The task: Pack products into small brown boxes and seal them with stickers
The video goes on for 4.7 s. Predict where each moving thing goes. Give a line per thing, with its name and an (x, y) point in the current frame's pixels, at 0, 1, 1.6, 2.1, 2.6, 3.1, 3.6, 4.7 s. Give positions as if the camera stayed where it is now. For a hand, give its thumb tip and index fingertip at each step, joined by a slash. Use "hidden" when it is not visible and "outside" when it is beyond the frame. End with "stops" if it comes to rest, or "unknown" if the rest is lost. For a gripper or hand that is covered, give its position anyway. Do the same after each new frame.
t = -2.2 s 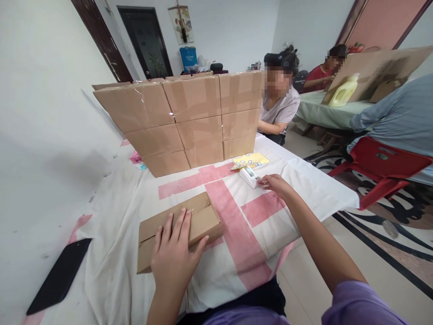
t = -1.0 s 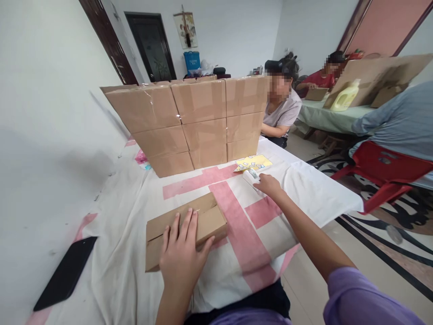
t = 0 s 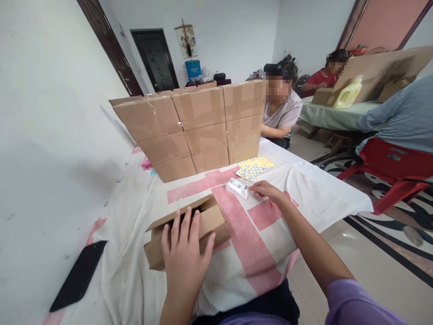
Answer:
left hand: (208, 233)/(201, 212) (247, 200)/(247, 188) (247, 199)/(249, 188) (247, 199)/(248, 187) (247, 200)/(249, 188) (247, 200)/(249, 189) (249, 197)/(244, 186) (241, 194)/(242, 185)
right hand: (247, 189)/(255, 193) (247, 189)/(254, 194) (249, 189)/(254, 195) (250, 191)/(254, 194) (248, 191)/(257, 196) (250, 192)/(253, 196) (249, 193)/(252, 195) (252, 200)/(257, 200)

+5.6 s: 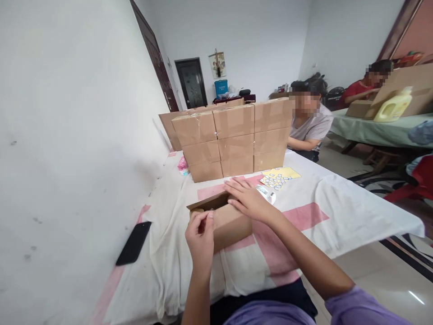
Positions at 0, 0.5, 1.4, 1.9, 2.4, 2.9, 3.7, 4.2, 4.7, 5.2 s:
piece of clear tape: (211, 212) (219, 209) (221, 211) (218, 208) (220, 209) (222, 212) (225, 209) stops
left hand: (211, 214)/(214, 216) (217, 205)/(219, 208) (220, 211)/(221, 212) (220, 210)/(220, 213) (220, 212)/(218, 210) (223, 214)/(224, 211) (229, 231)/(225, 207) (228, 230)/(228, 213) (228, 224)/(227, 209) (224, 227)/(223, 211)
right hand: (231, 201)/(223, 191) (230, 208)/(223, 207) (231, 208)/(224, 206) (231, 209)/(224, 207) (231, 210)/(234, 216) (232, 209)/(234, 214) (232, 216)/(232, 211) (284, 177)/(280, 179) (269, 176)/(264, 176) (262, 174)/(263, 176)

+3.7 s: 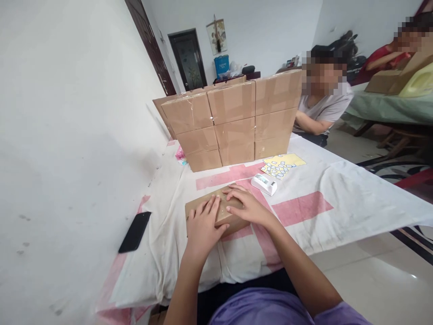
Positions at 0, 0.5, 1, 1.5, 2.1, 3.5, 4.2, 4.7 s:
small brown cardboard box: (216, 213) (216, 210) (218, 204) (215, 206) (216, 207) stops
small blue-edged white sticker: hidden hidden hidden (264, 163) (245, 212) stops
left hand: (225, 223)/(220, 198) (224, 222)/(224, 205) (224, 217)/(222, 201) (219, 219)/(219, 203) (215, 223)/(218, 206) stops
right hand: (227, 209)/(227, 204) (287, 165)/(283, 167) (271, 163)/(266, 163) (263, 162)/(263, 164) (245, 213)/(247, 213) (244, 213)/(236, 198) (245, 213)/(236, 198) (244, 209)/(237, 198)

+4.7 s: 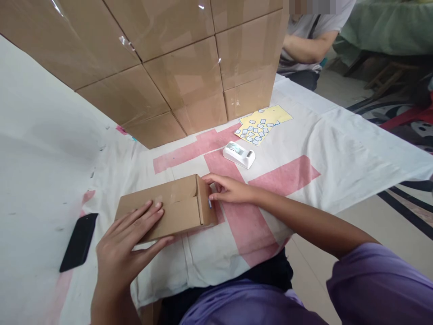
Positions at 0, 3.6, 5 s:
small brown cardboard box: (167, 209) hidden (297, 62)
small blue-edged white sticker: (210, 203) hidden (297, 77)
small brown cardboard box: hidden (116, 97) (159, 195)
pink and blue wet wipes pack: (122, 131) (101, 122) hidden
left hand: (168, 231)/(163, 209) (125, 124)/(122, 122) outside
right hand: (209, 198)/(199, 185) (106, 115)/(103, 96) (140, 186)/(89, 151)

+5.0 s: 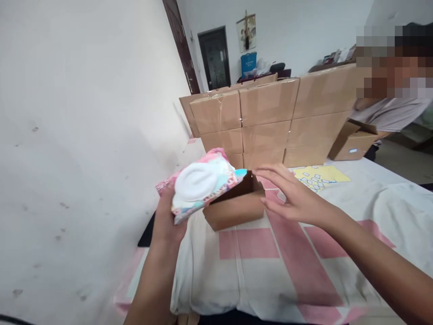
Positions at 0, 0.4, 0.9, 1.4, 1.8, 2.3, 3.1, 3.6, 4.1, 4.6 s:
pink and blue wet wipes pack: (202, 184) (224, 196) (238, 181) (213, 171) (218, 175) (214, 177) (217, 180) (218, 182) (229, 202) (226, 209)
left hand: (174, 179)/(182, 173) (215, 182)/(207, 175) (194, 179)/(202, 175) (222, 198)/(227, 180) (209, 200)/(218, 187) (208, 200)/(215, 187) (212, 208)/(215, 186) (218, 218)/(226, 219) (216, 219)/(223, 219) (217, 222)/(224, 223)
right hand: (263, 199)/(249, 176) (239, 204)/(225, 185) (253, 187)/(240, 164) (227, 171)/(222, 155) (229, 177)/(227, 165) (223, 181)/(217, 164) (226, 181)/(218, 171) (229, 181)/(219, 168) (243, 201)/(236, 200) (237, 210)/(239, 209)

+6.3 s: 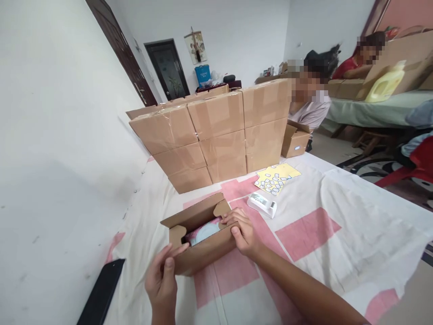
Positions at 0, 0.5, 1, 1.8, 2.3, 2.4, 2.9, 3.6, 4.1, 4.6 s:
left hand: (171, 258)/(173, 247) (177, 243)/(163, 221) (195, 248)/(198, 232) (230, 239)/(218, 219) (274, 215)/(254, 194) stops
right hand: (232, 226)/(224, 230) (230, 222)/(226, 195) (230, 224)/(221, 212) (274, 200)/(274, 204) (267, 206)/(272, 205) (265, 207)/(271, 206) (262, 202)/(268, 202) (279, 206)/(279, 209) (280, 209)/(284, 214) (272, 207)/(286, 217)

